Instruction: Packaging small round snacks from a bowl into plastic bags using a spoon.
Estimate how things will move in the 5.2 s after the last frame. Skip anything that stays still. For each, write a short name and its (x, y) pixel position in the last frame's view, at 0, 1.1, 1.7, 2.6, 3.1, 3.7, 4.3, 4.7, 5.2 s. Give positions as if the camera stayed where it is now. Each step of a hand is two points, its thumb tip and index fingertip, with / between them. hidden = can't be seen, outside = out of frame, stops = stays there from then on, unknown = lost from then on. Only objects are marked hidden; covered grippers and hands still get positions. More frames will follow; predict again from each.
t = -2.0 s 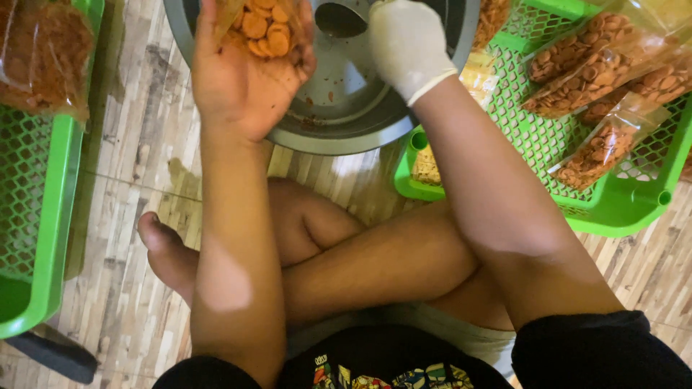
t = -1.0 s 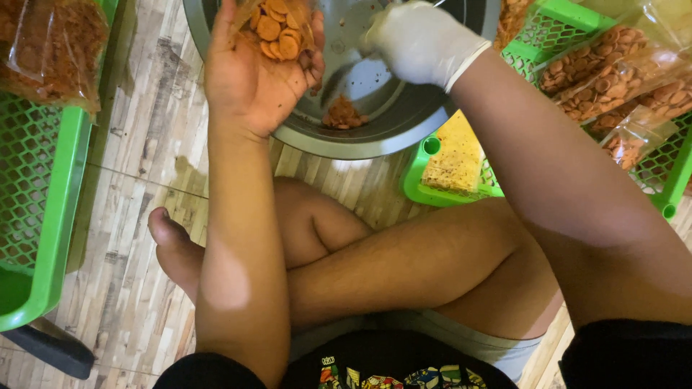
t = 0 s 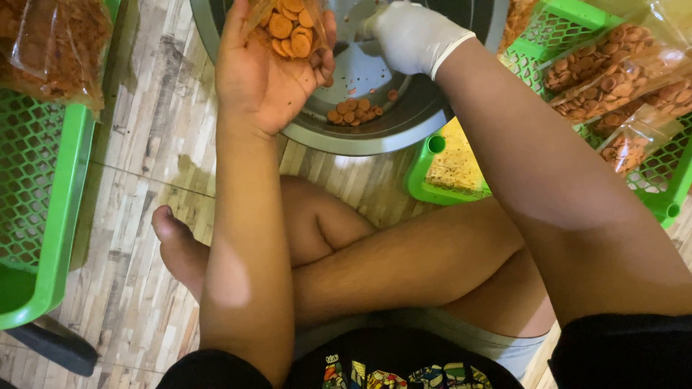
metal spoon: (362, 39) (403, 70) (401, 37) outside (418, 34) (371, 77) (424, 58) (396, 53) (462, 10)
small clear plastic bag of round orange snacks: (289, 27) (313, 31) (327, 27) (344, 23) (325, 31) (324, 30) (322, 23) (329, 25) (320, 26)
left hand: outside outside/(328, 5) outside/(341, 5) outside/(356, 5) outside/(346, 17) outside/(340, 9) outside outside/(341, 10) outside/(336, 1)
right hand: (396, 49)/(367, 46) (439, 58)/(431, 58) (457, 31)/(450, 44) (506, 15)/(483, 1) (452, 18)/(446, 23) (396, 80)/(379, 84) (463, 52)/(458, 51) (458, 33)/(446, 48) (512, 14)/(505, 25)

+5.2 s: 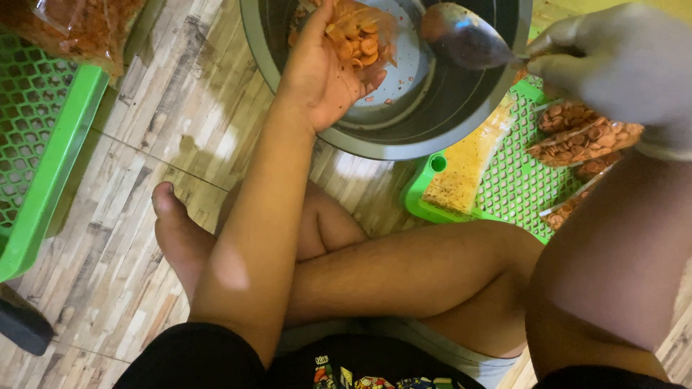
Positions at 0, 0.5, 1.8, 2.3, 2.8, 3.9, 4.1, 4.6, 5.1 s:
metal spoon: (489, 48) (422, 27) (381, 33) (390, 100) (385, 110) (442, 67) (479, 57) (421, 63) (386, 93)
small clear plastic bag of round orange snacks: (357, 38) (355, 34) (344, 33) (342, 29) (349, 31) (367, 34) stops
left hand: (331, 1)/(375, 18) outside/(371, 9) outside/(366, 15) outside/(365, 13) outside/(368, 14) outside/(379, 19) outside/(379, 13) stops
right hand: (535, 60)/(525, 68) (449, 35)/(444, 40) (408, 54)/(386, 38) (432, 85)/(396, 91) (414, 103)/(404, 105) (503, 70)/(486, 86) (534, 71)/(520, 74) (463, 60)/(447, 64) (423, 95)/(420, 103)

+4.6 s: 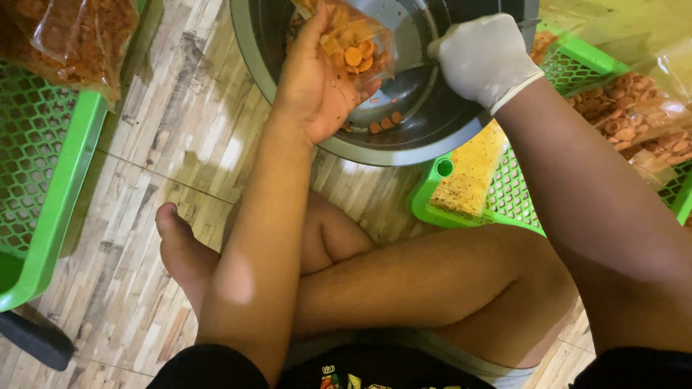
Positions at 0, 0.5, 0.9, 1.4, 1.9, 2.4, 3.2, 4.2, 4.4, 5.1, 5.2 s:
metal spoon: (419, 65) (383, 98) (374, 101) (373, 94) (372, 87) (395, 89) (445, 95) (460, 40) (435, 55) (445, 49) (460, 32)
left hand: (322, 8)/(365, 22) (324, 5)/(373, 23) (316, 4)/(366, 16) (317, 3)/(369, 16) (319, 8)/(368, 19) (317, 7)/(367, 20) outside/(364, 13) outside/(368, 17) outside/(370, 16) (321, 10)/(378, 18) (319, 13)/(378, 24)
right hand: (463, 59)/(447, 64) (422, 98)/(420, 106) (414, 88)/(399, 91) (395, 98)/(401, 108) (393, 86)/(400, 89) (403, 101)/(405, 110) (492, 83)/(490, 93) (517, 63)/(498, 61) (490, 75)/(472, 56) (511, 77)/(482, 55) (529, 69)/(502, 46)

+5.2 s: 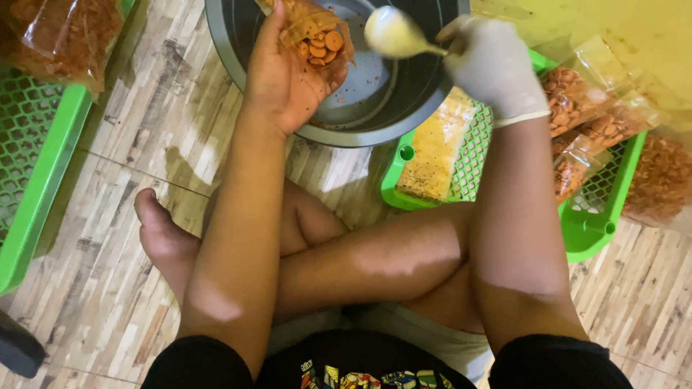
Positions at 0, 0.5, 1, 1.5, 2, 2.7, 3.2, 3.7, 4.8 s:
metal spoon: (413, 40) (411, 56) (415, 66) (296, 64) stops
small clear plastic bag of round orange snacks: (314, 36) (330, 74) (386, 92) (428, 111) (467, 103) (465, 82) (326, 35) outside outside
left hand: (277, 4)/(329, 18) (300, 48)/(351, 58) (354, 61)/(409, 73) (385, 75)/(436, 81) (416, 125)/(398, 101) (423, 59)/(426, 56) (275, 29)/(284, 30) outside outside
right hand: (463, 58)/(441, 41) (466, 88)/(435, 70) (453, 108)/(450, 80) (466, 138)/(465, 136) (529, 118)/(534, 126) (516, 72)/(529, 75) (381, 28)/(371, 21) (282, 10)/(270, 14) (266, 57)/(255, 45)

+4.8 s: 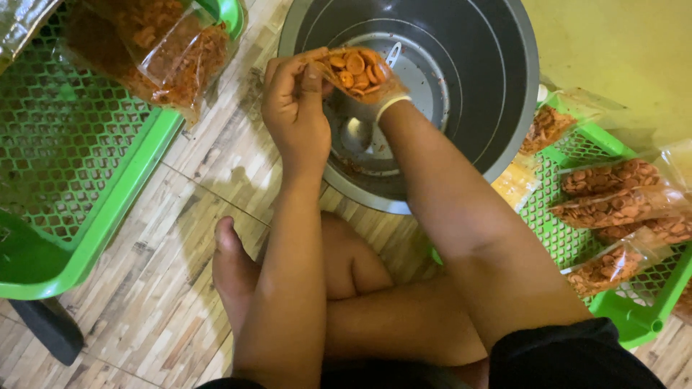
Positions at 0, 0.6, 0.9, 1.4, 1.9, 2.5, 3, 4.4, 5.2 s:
small clear plastic bag of round orange snacks: (356, 72) (425, 113) (430, 120) (441, 115) (454, 114) (476, 117) (669, 159) (599, 171) (615, 171)
left hand: (312, 65)/(323, 55) (398, 94)/(405, 90) (412, 103)/(417, 98) (419, 101)/(426, 93) (430, 107)/(432, 105) (434, 120)/(435, 91) (456, 167)/(456, 143) (466, 259)/(441, 236) (465, 229)/(461, 230)
right hand: (342, 95)/(333, 81) (477, 84)/(496, 74) (457, 123)/(464, 121) (470, 121)/(464, 112) (482, 112)/(479, 109) (521, 108)/(518, 112) outside (646, 171)/(652, 158) (638, 164)/(678, 150)

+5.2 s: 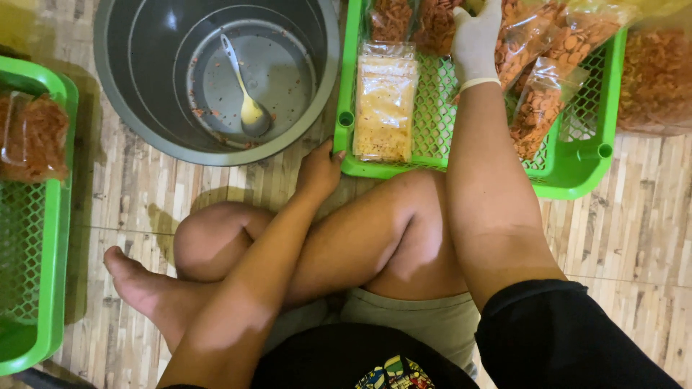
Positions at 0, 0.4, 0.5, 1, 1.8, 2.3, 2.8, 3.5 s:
long clear bag filled with orange snacks: (519, 43) (519, 43) (519, 43) (519, 43) (519, 43) (519, 43) (519, 43) (501, 61)
right hand: (456, 7)/outside (459, 11)/outside (463, 8)/outside (455, 25)/(479, 27) (428, 27)/(445, 29) (435, 12)/(448, 30) (436, 18)/(456, 24) (458, 100)/(499, 98)

